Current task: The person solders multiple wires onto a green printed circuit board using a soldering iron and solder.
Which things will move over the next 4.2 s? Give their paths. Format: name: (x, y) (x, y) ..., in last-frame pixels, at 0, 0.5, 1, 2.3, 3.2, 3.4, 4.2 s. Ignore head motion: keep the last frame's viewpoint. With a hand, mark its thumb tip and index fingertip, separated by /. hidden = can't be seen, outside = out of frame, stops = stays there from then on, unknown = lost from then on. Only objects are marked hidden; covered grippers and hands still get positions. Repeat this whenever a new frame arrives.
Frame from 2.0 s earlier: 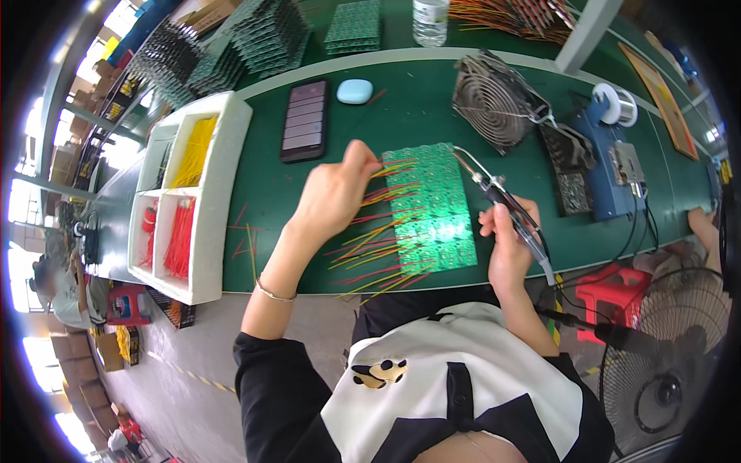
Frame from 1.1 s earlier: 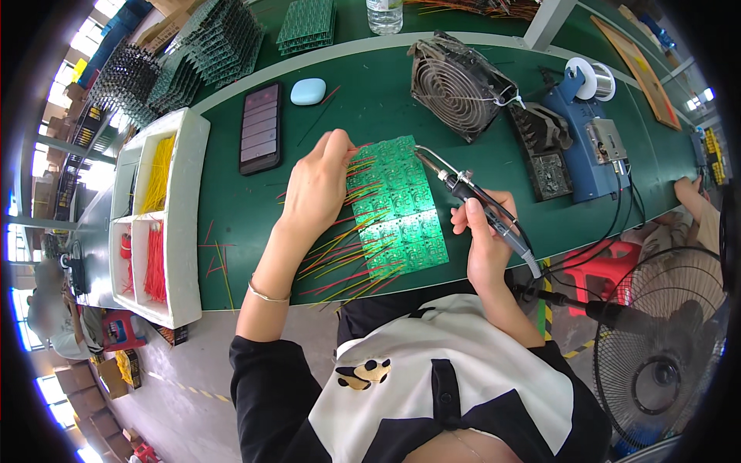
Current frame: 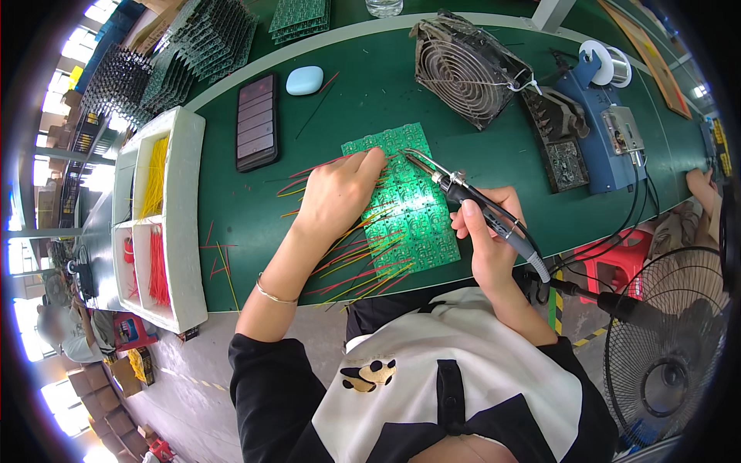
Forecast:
soldering iron with solder feeder: (475, 203) (476, 203) (478, 204) (473, 206) (492, 198) (502, 198) (498, 202)
left hand: (376, 170)/(371, 169) (371, 169)/(373, 168) (372, 172)/(376, 164) (376, 171)/(377, 168) (351, 164)/(343, 153) (356, 175)/(343, 166) (353, 178)/(349, 185)

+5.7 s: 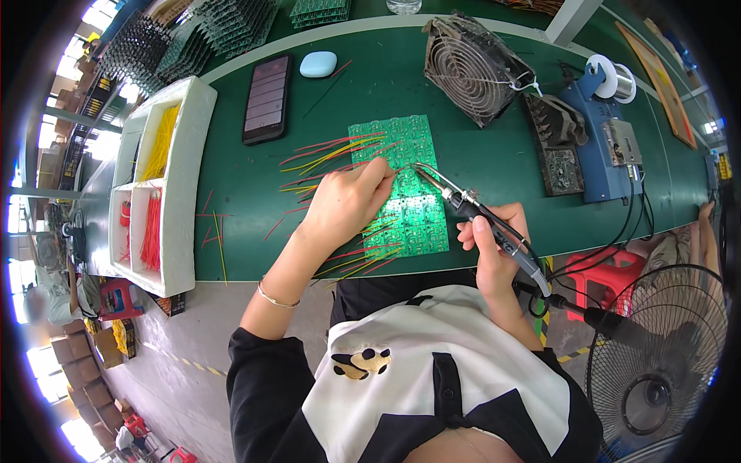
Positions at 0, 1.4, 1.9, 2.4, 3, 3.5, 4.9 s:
soldering iron with solder feeder: (477, 215) (476, 219) (476, 218) (474, 218) (474, 218) (482, 223) (486, 244)
left hand: (385, 182)/(380, 180) (388, 181)/(385, 178) (386, 180)/(384, 177) (386, 180)/(383, 177) (387, 179)/(382, 178) (387, 178)/(381, 176) (392, 202)/(389, 198)
right hand: (477, 220)/(483, 215) (478, 223)/(482, 220) (479, 222)/(483, 220) (476, 221)/(481, 218) (475, 222)/(481, 219) (487, 224)/(489, 222) (492, 250)/(495, 245)

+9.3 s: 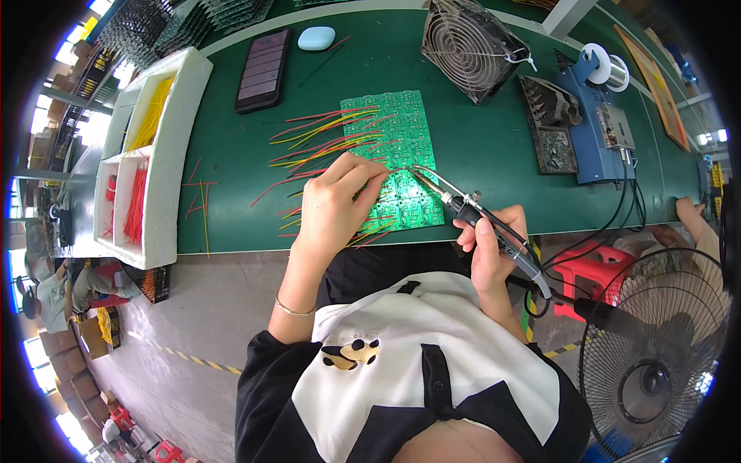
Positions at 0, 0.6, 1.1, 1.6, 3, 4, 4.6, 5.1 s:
soldering iron with solder feeder: (476, 216) (477, 217) (482, 217) (502, 222) (490, 208) (493, 213) stops
short red wire: (394, 170) (395, 170) (396, 170) (384, 153) stops
left hand: (378, 176)/(380, 172) (380, 178)/(384, 175) (380, 178)/(383, 172) (390, 223)/(393, 218) (382, 189)/(388, 180) stops
right hand: (482, 220)/(486, 219) (485, 220)/(486, 219) (490, 219)/(490, 220) (512, 228)/(511, 224) (500, 206)/(493, 200) (506, 212)/(508, 214) stops

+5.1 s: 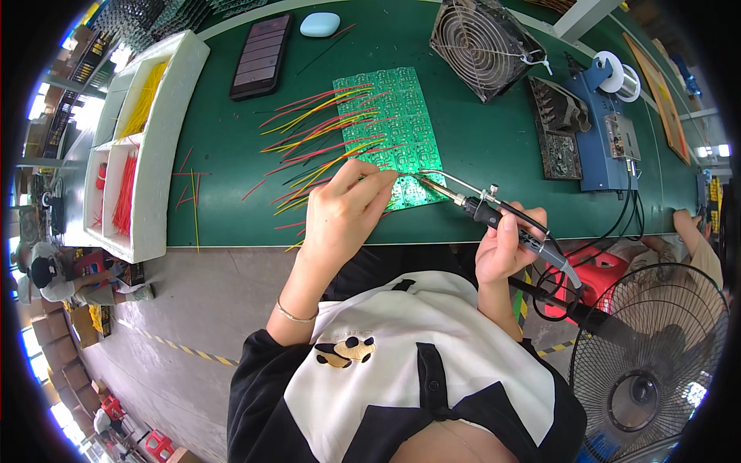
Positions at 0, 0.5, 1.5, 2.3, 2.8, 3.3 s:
soldering iron with solder feeder: (493, 218) (493, 216) (503, 213) (512, 222) (503, 238) (501, 240)
left hand: (388, 186)/(391, 177) (384, 186)/(391, 178) (345, 208)/(350, 180) (387, 319)/(390, 308) (392, 207)/(397, 204) (390, 211)/(396, 206)
right hand: (507, 215)/(513, 223) (504, 214)/(513, 223) (520, 216)/(522, 219) (527, 224)/(530, 223) (517, 237)/(520, 244) (515, 237)/(518, 245)

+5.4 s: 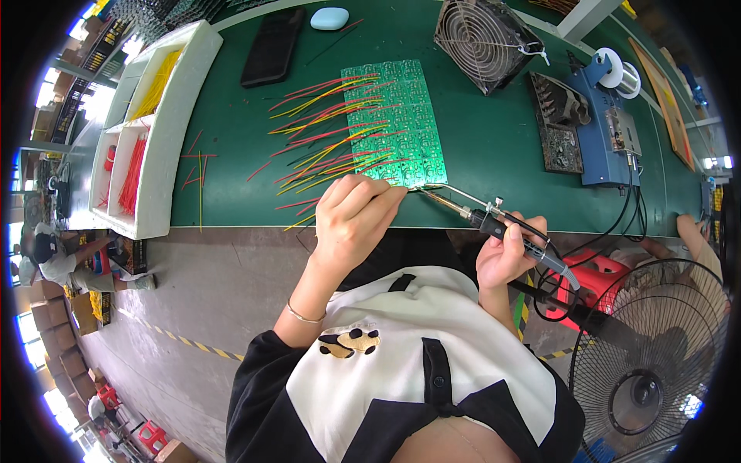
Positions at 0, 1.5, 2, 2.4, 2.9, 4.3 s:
soldering iron with solder feeder: (498, 227) (529, 176) (532, 183) (527, 215) (519, 217) (514, 213)
short red wire: hidden (258, 171) (318, 145) (424, 175) (432, 177) (431, 176)
left hand: (390, 197)/(399, 191) (250, 176)/(245, 168) (308, 166)/(305, 153) (406, 182)/(416, 175) stops
right hand: (511, 226)/(516, 231) (554, 171)/(547, 187) (554, 180)/(544, 188) (544, 211)/(542, 218) (537, 212)/(533, 220) (530, 211)/(526, 214)

